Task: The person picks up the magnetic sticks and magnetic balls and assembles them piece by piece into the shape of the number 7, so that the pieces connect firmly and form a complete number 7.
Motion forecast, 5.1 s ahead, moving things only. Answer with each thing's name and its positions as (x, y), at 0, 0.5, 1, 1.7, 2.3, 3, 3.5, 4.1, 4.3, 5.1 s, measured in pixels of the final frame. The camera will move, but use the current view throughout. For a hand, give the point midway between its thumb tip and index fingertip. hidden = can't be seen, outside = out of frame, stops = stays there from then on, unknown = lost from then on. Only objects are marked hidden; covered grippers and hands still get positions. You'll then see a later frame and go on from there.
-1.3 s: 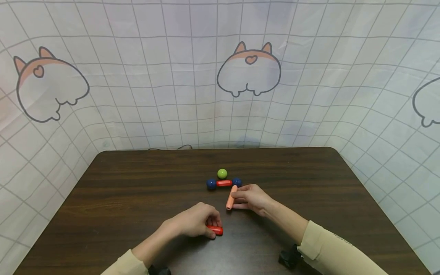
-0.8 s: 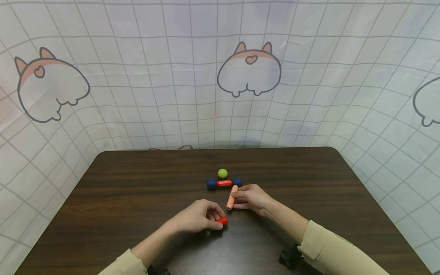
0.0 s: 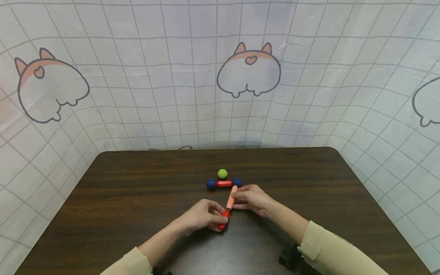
red magnetic stick: (224, 220) (225, 219) (222, 221) (217, 221) (216, 220) (217, 220) (217, 224) (213, 222) stops
left hand: (227, 214) (228, 213) (224, 215) (219, 218) (219, 217) (217, 208) (218, 212) (217, 215) stops

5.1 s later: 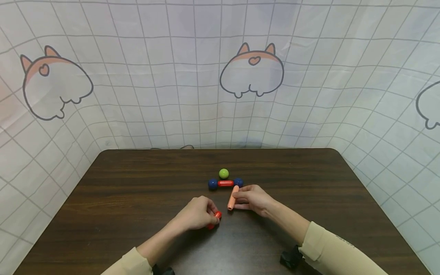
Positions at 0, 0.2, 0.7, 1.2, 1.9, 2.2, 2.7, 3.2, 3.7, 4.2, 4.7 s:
red magnetic stick: (215, 220) (217, 220) (223, 220) (226, 219) stops
left hand: (218, 216) (220, 215) (226, 213) (228, 212) (227, 208) (226, 201) (223, 180) (217, 168) (219, 167) (224, 170) (225, 171)

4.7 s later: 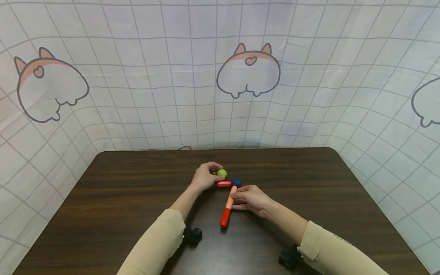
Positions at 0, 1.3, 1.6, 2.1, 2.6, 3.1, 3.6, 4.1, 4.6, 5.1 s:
green magnetic ball: (221, 174) (213, 172) (212, 174) (211, 181) (211, 190) (210, 200) (211, 212) (213, 226) (217, 231) (217, 227)
left hand: (223, 171) (215, 169) (214, 172) (213, 177) (213, 186) (213, 196) (214, 207) (214, 221) (217, 226) (218, 221)

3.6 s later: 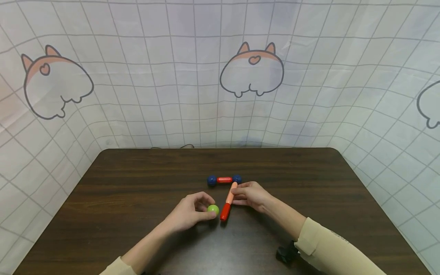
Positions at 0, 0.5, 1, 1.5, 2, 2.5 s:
green magnetic ball: (213, 210) (215, 224) (218, 229) stops
left hand: (216, 206) (216, 219) (219, 224) (220, 219) stops

